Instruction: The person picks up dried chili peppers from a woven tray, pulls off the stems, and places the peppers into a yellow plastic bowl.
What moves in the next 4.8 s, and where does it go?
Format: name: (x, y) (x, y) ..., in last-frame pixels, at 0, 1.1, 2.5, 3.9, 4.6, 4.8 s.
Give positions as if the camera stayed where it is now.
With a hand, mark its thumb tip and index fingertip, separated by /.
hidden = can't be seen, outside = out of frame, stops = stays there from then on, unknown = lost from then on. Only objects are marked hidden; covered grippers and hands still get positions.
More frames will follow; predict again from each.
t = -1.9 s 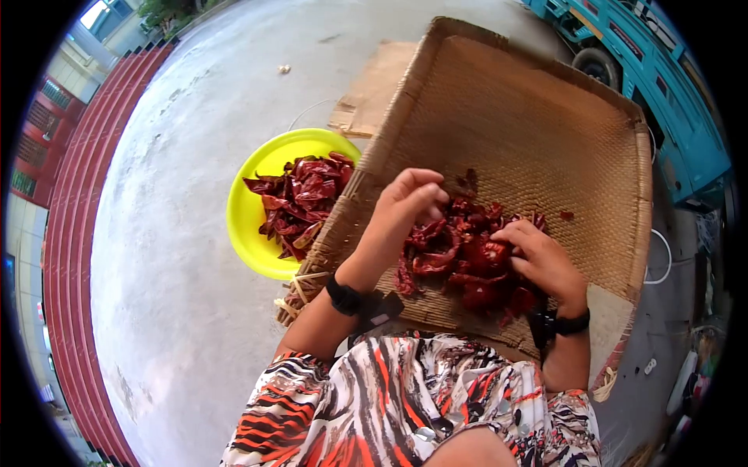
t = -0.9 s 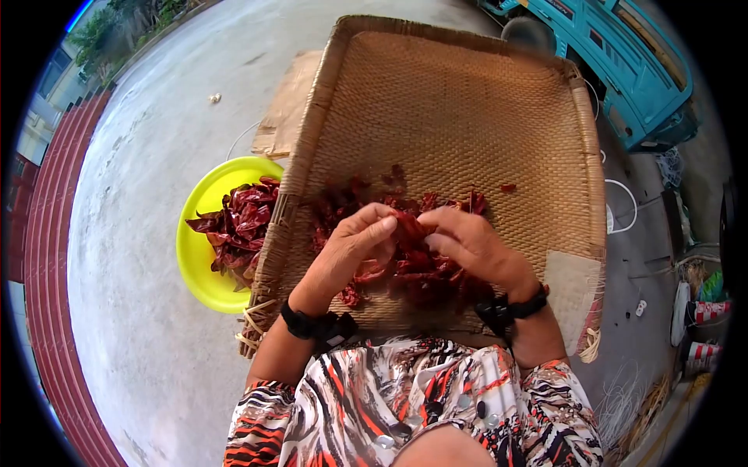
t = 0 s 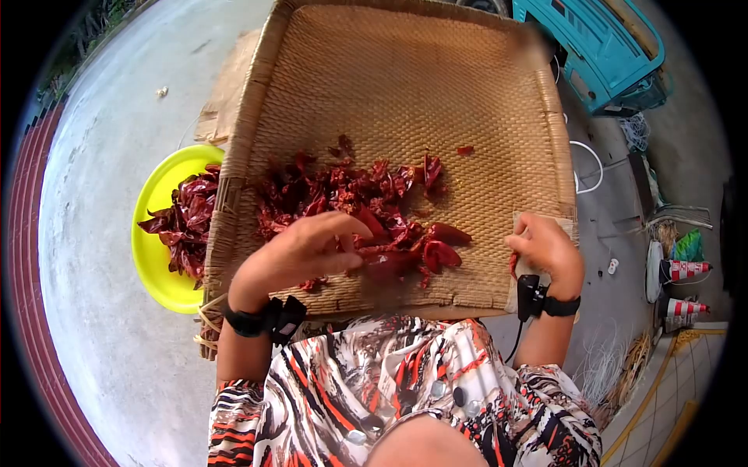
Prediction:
dried red chili pepper: (442, 253) (442, 253) (442, 253) (403, 242) (384, 202) (371, 204)
left hand: (359, 264)/(366, 235) (353, 222)/(352, 217) (345, 197)/(349, 191) (254, 169)/(268, 159) (363, 211)/(367, 194) (339, 201)/(346, 182)
right hand: (511, 242)/(521, 237) (390, 216)/(385, 199) (418, 193)/(414, 179) (408, 244)/(420, 225) (386, 210)/(383, 204) (397, 193)/(383, 192)

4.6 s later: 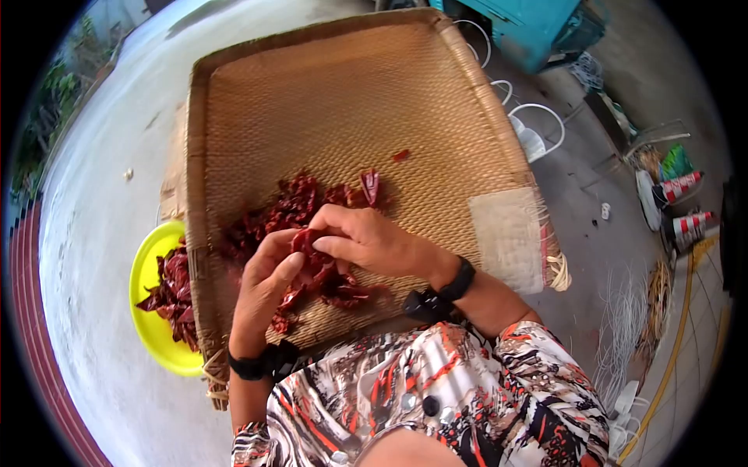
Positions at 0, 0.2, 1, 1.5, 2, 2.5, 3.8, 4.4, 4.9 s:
dried red chili pepper: hidden hidden (287, 247) (211, 237) hidden hidden hidden hidden hidden
dark red pointed chili pepper: (369, 186) (369, 186) (369, 186) (367, 187) (376, 183) (309, 232) hidden hidden hidden
slender dried red chili pepper: hidden hidden hidden hidden hidden hidden (299, 244) (136, 276) hidden
left hand: (299, 253)/(303, 235) (273, 252)/(277, 231) (295, 254)/(286, 238) (201, 245)/(201, 241) (221, 243)/(215, 226) (289, 248)/(287, 241) (290, 253)/(287, 245) (142, 278)/(155, 248) (270, 242)/(271, 233)
right hand: (317, 246)/(315, 241) (322, 229)/(312, 230) (306, 259)/(303, 245) (352, 194)/(346, 181) (374, 184)/(365, 174) (310, 237)/(303, 230) (315, 242)/(314, 231) (353, 182)/(352, 172) (342, 215)/(344, 204)

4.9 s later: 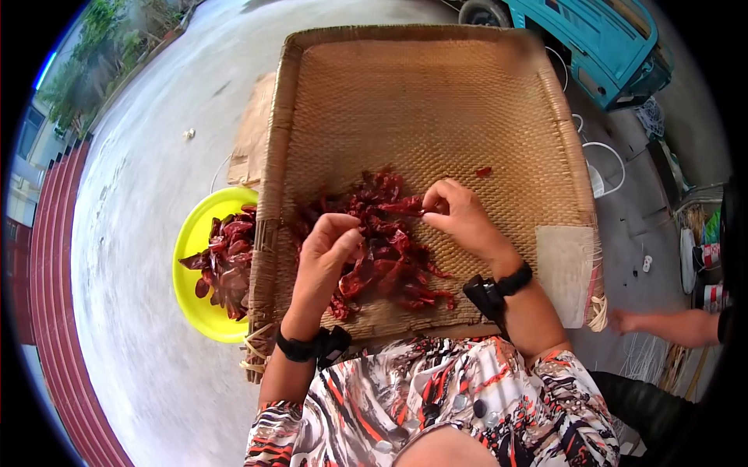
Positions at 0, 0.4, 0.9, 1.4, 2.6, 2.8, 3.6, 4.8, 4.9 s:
dried red chili pepper: (403, 207) (383, 233) (260, 197) hidden hidden hidden hidden hidden hidden
small red chili fragment: (483, 172) (483, 172) (484, 174) (454, 181) hidden hidden hidden hidden hidden
wrinkled dried red chili pepper: hidden hidden hidden hidden (374, 196) (359, 207) (350, 211) hidden hidden
left hand: (356, 230)/(358, 221) (383, 242)/(378, 227) (244, 218)/(266, 218) (306, 214)/(313, 205) (324, 221)/(326, 209) (340, 222)/(340, 214) (334, 221)/(342, 207) (278, 215)/(278, 202) (322, 217)/(322, 203)
right hand: (425, 218)/(429, 208) (400, 243)/(403, 235) (487, 178)/(488, 166) (461, 185)/(460, 180) (378, 204)/(374, 196) (365, 217)/(363, 213) (363, 206)/(349, 197) (377, 203)/(370, 196) (373, 207)/(368, 200)

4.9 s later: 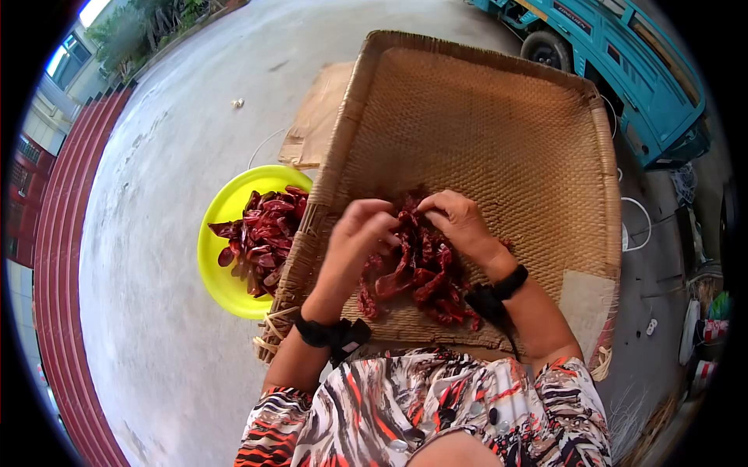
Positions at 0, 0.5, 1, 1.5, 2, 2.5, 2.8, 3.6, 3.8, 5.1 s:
shriveled orange-red chili: (503, 248) (503, 248) (503, 248) (503, 248) (503, 248) (503, 248) (503, 248) (500, 240) (490, 241) (467, 236)
dried red chili pepper: hidden hidden hidden hidden (401, 221) (396, 223) (363, 213) hidden hidden hidden
left hand: (384, 215)/(384, 201) (411, 238)/(411, 226) (403, 227)/(403, 219) (411, 230)/(413, 226) (403, 227)/(410, 223) (389, 217)/(399, 213) (365, 206)/(372, 196) (277, 207)/(264, 173) (370, 259)/(379, 225) (387, 262)/(393, 223)
right hand: (427, 217)/(423, 209) (426, 214)/(419, 201) (432, 210)/(424, 199) (417, 230)/(410, 226) (415, 230)/(413, 214) (471, 225)/(467, 209) (522, 241)/(523, 222) (489, 252)/(491, 242) (475, 251)/(475, 244) (462, 243)/(460, 243)

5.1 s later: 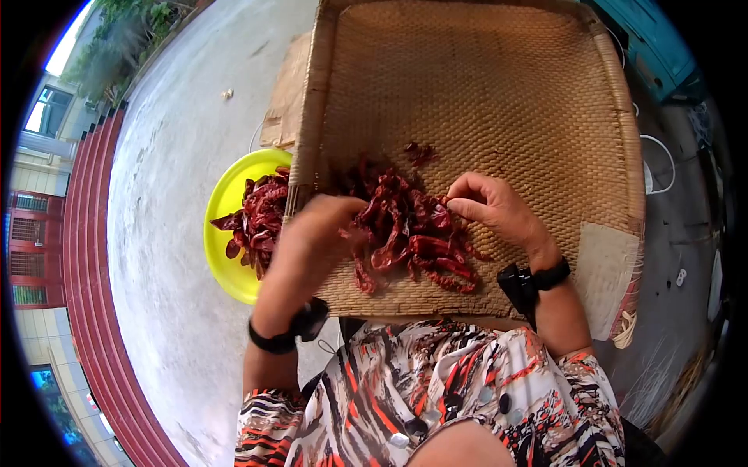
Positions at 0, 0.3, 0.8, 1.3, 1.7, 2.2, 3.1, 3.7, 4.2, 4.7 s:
curved dried red chili pepper: (432, 245) (433, 244) (413, 214) (273, 176) hidden hidden hidden hidden hidden hidden
flat dark red chili pepper: hidden hidden hidden hidden hidden hidden (450, 213) (445, 206) (220, 192) hidden
left hand: (365, 238)/(364, 196) (413, 258)/(416, 237) (381, 236)/(380, 228) (326, 216)/(314, 185) (448, 217)/(438, 207) (441, 195)/(447, 216) (236, 183)/(248, 178) (432, 219)/(435, 220) (245, 185)/(257, 175) (459, 236)/(474, 210)
right hand: (451, 205)/(451, 204) (455, 201)/(454, 199) (456, 199)/(455, 198) (451, 199)/(450, 197) (448, 205)/(443, 202) (444, 210)/(454, 196) (446, 225)/(442, 202) (464, 187)/(448, 197) (484, 158)/(463, 162) (502, 143)/(452, 155)

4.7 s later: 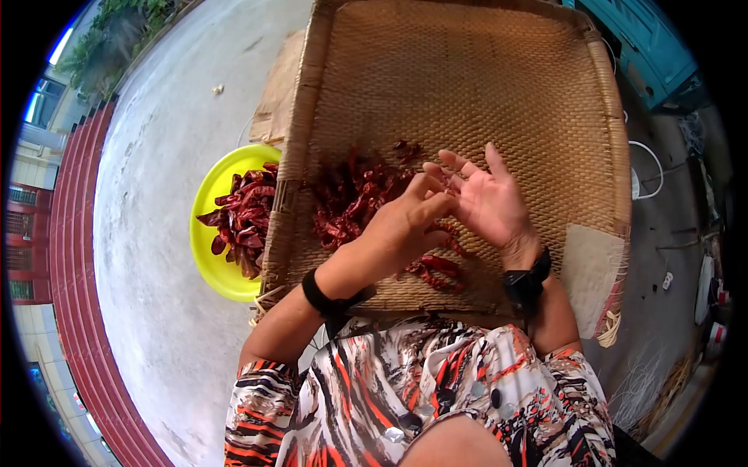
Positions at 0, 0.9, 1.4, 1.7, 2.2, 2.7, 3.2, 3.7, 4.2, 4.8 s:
dried red chili pepper: hidden (417, 211) (419, 209) (423, 205) (237, 154) hidden hidden hidden hidden hidden
small dried red chili pepper: hidden hidden hidden hidden hidden (397, 227) (397, 194) (267, 175) hidden hidden
crumpled red chili pieces: hidden hidden hidden hidden (435, 227) (439, 225) (442, 196) (442, 193) (433, 195) (443, 184)
left hand: (446, 233)/(462, 207) (340, 200)/(338, 186) (410, 219)/(411, 208) (406, 214)/(410, 206) (237, 165)/(230, 149) (388, 236)/(407, 213) (390, 209)/(389, 205) (267, 188)/(259, 173) (429, 227)/(415, 206) (279, 190)/(267, 183)
right hand: (491, 143)/(441, 154) (435, 212)/(436, 200) (438, 208)/(441, 202) (447, 188)/(440, 183) (442, 238)/(430, 219) (448, 231)/(437, 218) (436, 203)/(432, 195) (437, 202)/(431, 194) (428, 204)/(424, 197) (439, 192)/(432, 186)

